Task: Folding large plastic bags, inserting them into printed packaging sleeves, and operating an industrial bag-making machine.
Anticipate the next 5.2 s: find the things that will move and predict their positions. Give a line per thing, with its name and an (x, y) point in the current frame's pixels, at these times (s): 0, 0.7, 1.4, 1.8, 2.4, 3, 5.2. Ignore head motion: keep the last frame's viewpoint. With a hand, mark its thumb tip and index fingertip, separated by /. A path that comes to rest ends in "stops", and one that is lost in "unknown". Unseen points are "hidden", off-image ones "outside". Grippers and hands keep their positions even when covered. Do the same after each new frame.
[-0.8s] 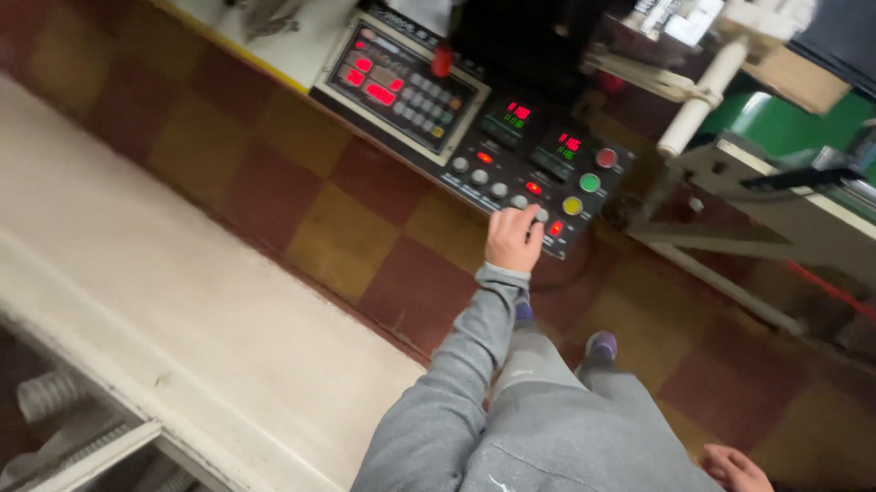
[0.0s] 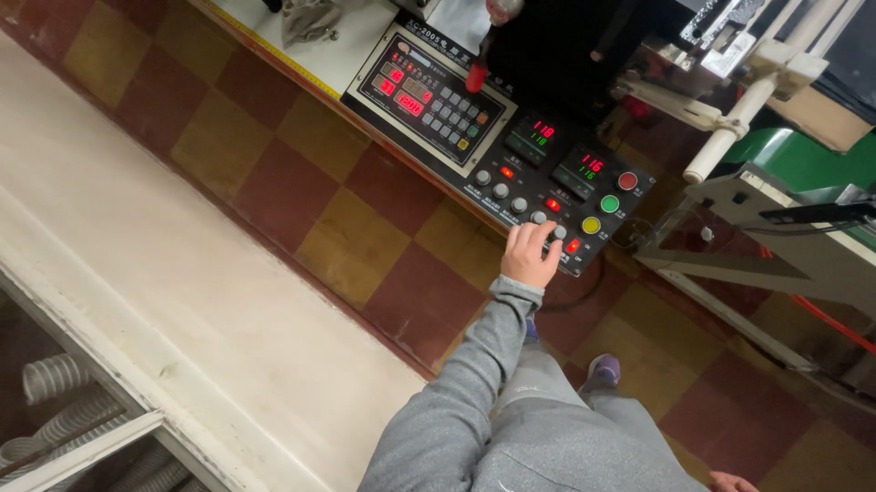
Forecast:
small gray control knob: (539, 217) (542, 206) (550, 197) (562, 186) stops
left hand: (558, 242)/(553, 225) (553, 233)/(549, 218) (549, 234)/(546, 218) (508, 205)/(502, 190) (472, 156)/(483, 130) (537, 209)/(532, 194) (461, 249)/(464, 240)
right hand: (721, 461)/(713, 459) (708, 461)/(702, 458) (688, 453)/(680, 452) (651, 345)/(648, 332) (693, 412)/(686, 411) (706, 381)/(700, 381) (651, 343)/(650, 344)

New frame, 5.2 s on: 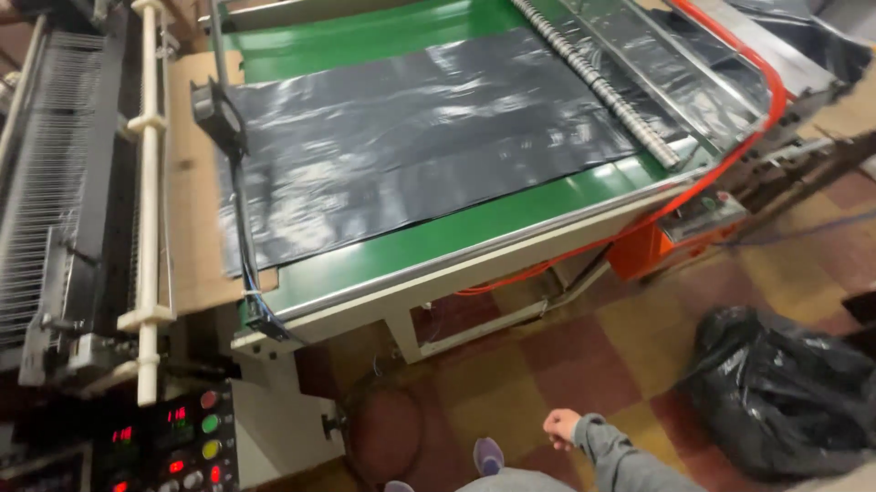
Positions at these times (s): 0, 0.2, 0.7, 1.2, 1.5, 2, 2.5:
small gray control knob: (168, 488) (168, 488) (168, 488) (168, 488) (168, 488) (168, 488) (144, 302)
left hand: (322, 481)/(322, 468) outside/(328, 489) outside outside outside (199, 456)/(203, 454) (171, 433)/(175, 429)
right hand: (544, 428)/(544, 429) (547, 452)/(548, 456) (466, 442)/(463, 440) outside/(360, 477) (321, 446)/(314, 427) (267, 356)/(265, 330) (247, 334)/(251, 308)

